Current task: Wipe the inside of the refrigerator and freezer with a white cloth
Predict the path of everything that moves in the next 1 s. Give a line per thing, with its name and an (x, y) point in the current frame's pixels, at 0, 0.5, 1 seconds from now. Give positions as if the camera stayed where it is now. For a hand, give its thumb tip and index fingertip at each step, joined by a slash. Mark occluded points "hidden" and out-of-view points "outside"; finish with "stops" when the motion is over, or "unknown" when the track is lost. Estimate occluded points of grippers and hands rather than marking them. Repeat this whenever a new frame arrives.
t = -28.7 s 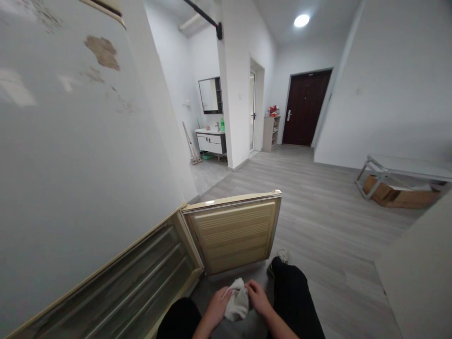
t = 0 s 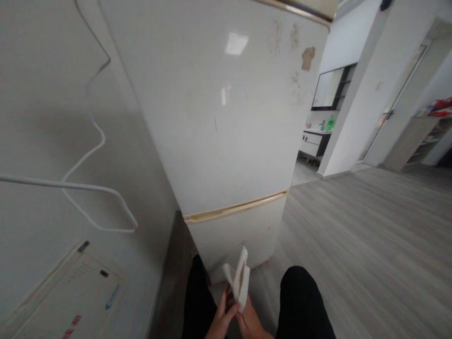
white cloth: (239, 278) (242, 287) (268, 286)
left hand: (237, 301)/(232, 281) (196, 230)/(182, 222) (192, 193)/(186, 192)
right hand: (236, 310)/(231, 293) (238, 305)/(238, 283) (263, 304)/(258, 290)

